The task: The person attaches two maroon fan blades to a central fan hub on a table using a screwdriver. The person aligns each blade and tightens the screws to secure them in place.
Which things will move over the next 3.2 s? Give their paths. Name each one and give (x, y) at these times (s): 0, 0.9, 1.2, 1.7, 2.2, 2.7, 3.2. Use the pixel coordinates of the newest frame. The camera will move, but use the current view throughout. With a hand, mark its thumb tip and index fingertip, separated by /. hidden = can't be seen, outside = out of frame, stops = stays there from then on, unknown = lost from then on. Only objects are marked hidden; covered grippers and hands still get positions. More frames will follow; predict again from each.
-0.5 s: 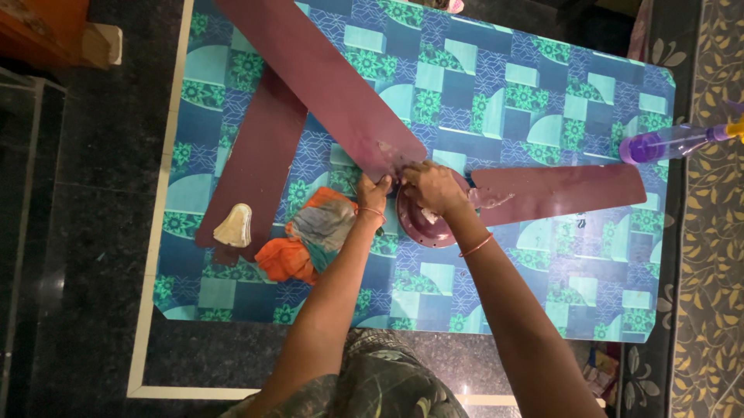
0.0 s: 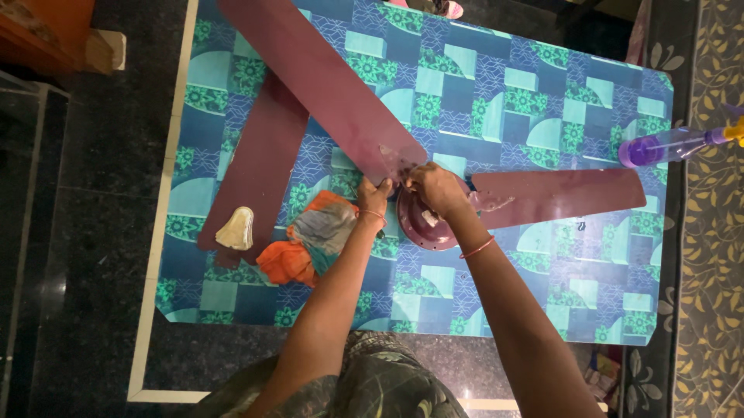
right hand: (418, 182)/(412, 181) (418, 187)/(412, 188) (411, 191)/(405, 182) (413, 189)/(415, 183) (413, 188)/(413, 183) (406, 196)/(411, 184) (415, 192)/(408, 178)

